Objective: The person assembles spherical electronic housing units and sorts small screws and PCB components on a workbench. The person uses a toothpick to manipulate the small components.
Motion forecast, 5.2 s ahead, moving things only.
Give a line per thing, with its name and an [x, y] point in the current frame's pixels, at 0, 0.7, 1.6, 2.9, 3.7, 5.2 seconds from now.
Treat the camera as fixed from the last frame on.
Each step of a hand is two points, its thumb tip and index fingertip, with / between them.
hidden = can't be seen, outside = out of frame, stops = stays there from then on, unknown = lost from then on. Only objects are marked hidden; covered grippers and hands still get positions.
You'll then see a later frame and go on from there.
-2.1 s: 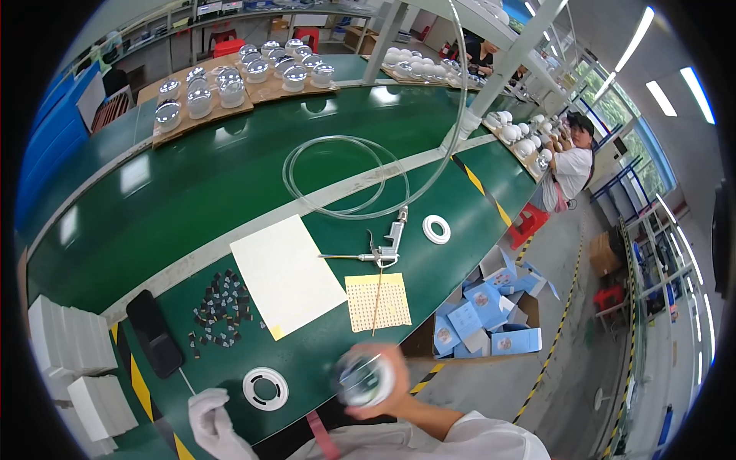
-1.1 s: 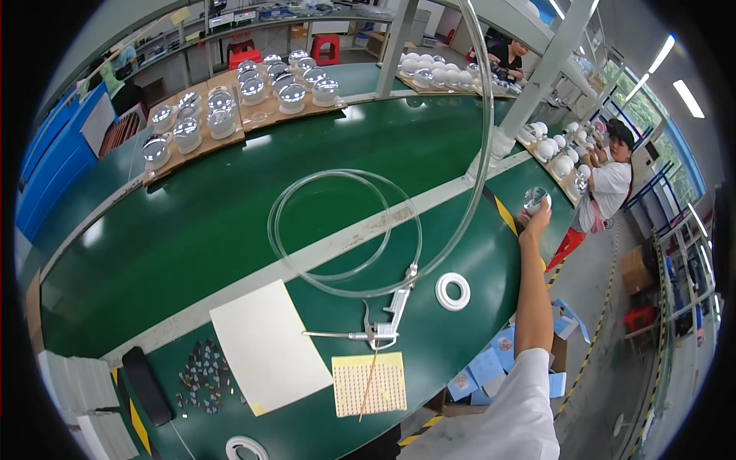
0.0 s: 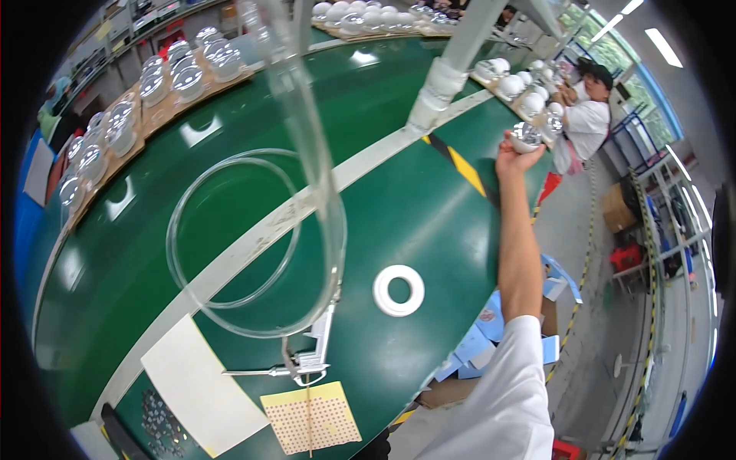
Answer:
white sphere housing with clear dome: [526, 138] [527, 135] [519, 127] [531, 138] [549, 137] hidden
left hand: outside outside outside outside outside [80, 344]/[95, 329]
right hand: [547, 147]/[524, 127] [545, 142]/[524, 126] [532, 128]/[516, 123] [549, 144]/[525, 126] [561, 141]/[549, 130] [530, 122]/[523, 122]

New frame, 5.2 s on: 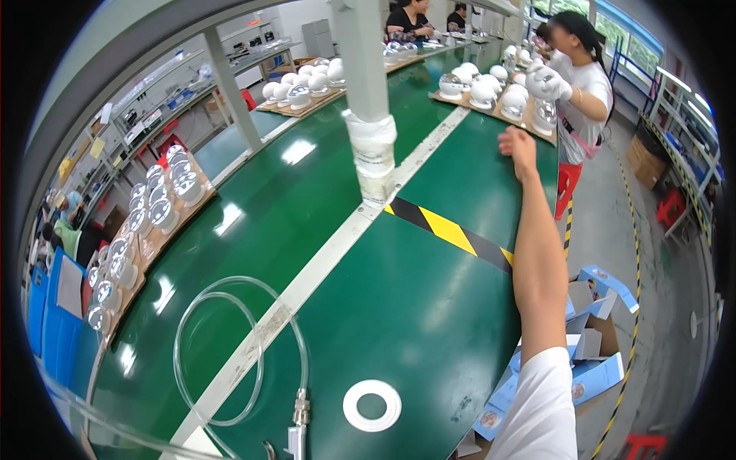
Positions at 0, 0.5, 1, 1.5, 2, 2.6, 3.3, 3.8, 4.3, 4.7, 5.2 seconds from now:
white slotted plastic ring: hidden outside outside outside [380, 438] [375, 392] [380, 391] hidden hidden hidden [374, 401]
right hand: [511, 125]/[506, 128] [493, 192]/[499, 176] [467, 415]/[466, 392] outside [397, 441]/[408, 428] [392, 401]/[392, 368] [398, 397]/[400, 373] [410, 373]/[430, 327] [409, 431]/[423, 406] outside outside

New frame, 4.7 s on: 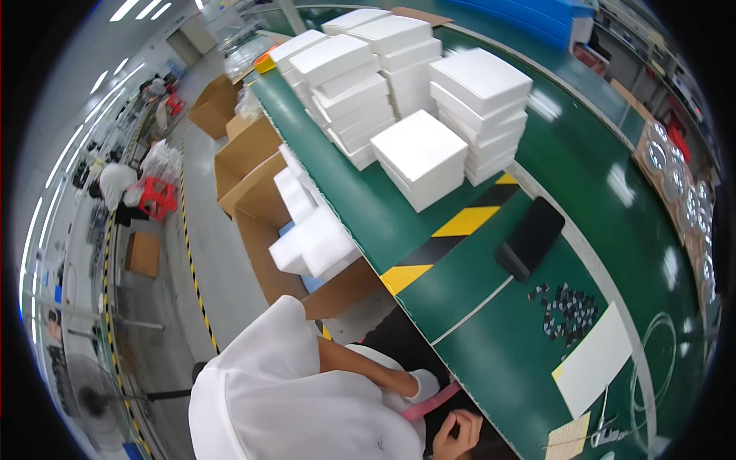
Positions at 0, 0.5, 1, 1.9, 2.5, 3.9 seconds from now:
left hand: [420, 401]/[421, 398] [418, 407]/[416, 404] [435, 382]/[434, 378] [428, 374]/[424, 372] [428, 454]/[446, 438] outside
right hand: [455, 414]/[459, 413] [433, 404]/[451, 392] [442, 372]/[443, 367] [432, 396]/[436, 388] [591, 377]/[599, 361] [585, 355]/[598, 333]

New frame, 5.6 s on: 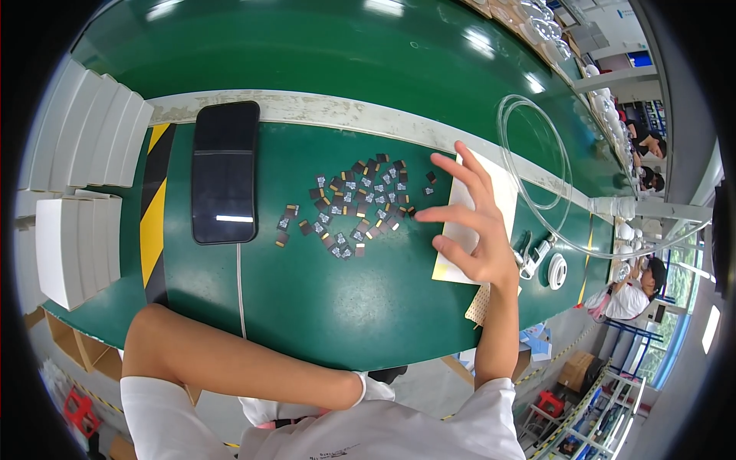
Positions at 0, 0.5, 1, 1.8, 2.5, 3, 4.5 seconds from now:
pile of black microSD cards: [359, 204] [363, 204] [360, 205] [333, 206] [357, 206] [359, 205] [347, 206]
left hand: [379, 402]/[375, 404] [379, 404]/[382, 406] [364, 407]/[374, 406] [360, 397]/[360, 395] [374, 404]/[377, 403] [373, 410]/[373, 409] [374, 406]/[372, 397]
right hand: [443, 246]/[427, 227] [437, 242]/[421, 221] [427, 231]/[414, 206] [430, 198]/[427, 161] [424, 207]/[412, 185] [435, 219]/[423, 204] [403, 211]/[394, 171]

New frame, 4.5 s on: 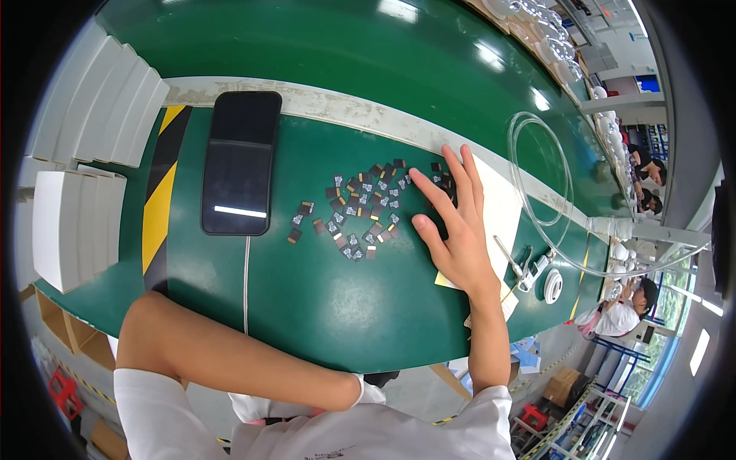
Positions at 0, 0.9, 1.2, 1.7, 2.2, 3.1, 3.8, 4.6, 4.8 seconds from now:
pile of black microSD cards: [363, 208] [383, 212] [378, 212] [369, 212] [370, 212] [374, 212] [368, 214] [367, 215] [362, 215]
left hand: [362, 409]/[360, 400] [358, 407]/[362, 406] [350, 392]/[355, 389] [362, 373]/[367, 378] [364, 405]/[365, 398] [351, 381]/[362, 379] [360, 378]/[371, 380] [375, 411]/[370, 413] [373, 411]/[368, 410]
right hand: [418, 217]/[413, 178] [427, 210]/[431, 165] [418, 210]/[420, 166] [408, 213]/[401, 171] [409, 218]/[410, 172] [398, 223]/[394, 180] [433, 234]/[423, 204] [427, 251]/[415, 227] [426, 241]/[417, 215]

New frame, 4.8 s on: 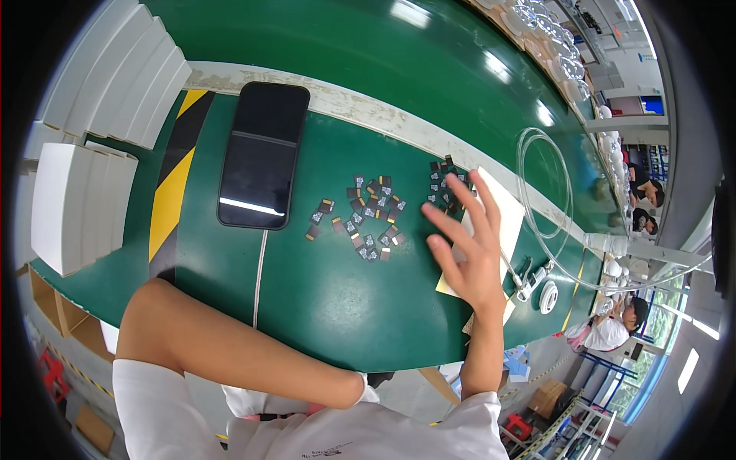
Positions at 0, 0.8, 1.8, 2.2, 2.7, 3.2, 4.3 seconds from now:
left hand: [366, 411]/[360, 410] [383, 397]/[383, 388] [365, 374]/[365, 378] [357, 370]/[361, 376] [350, 371]/[359, 376] [348, 378]/[358, 381] [353, 394]/[356, 386]
right hand: [431, 245]/[424, 219] [408, 280]/[396, 259] [422, 248]/[414, 222] [412, 247]/[417, 199] [404, 235]/[410, 186] [407, 235]/[408, 192] [388, 219]/[389, 167]

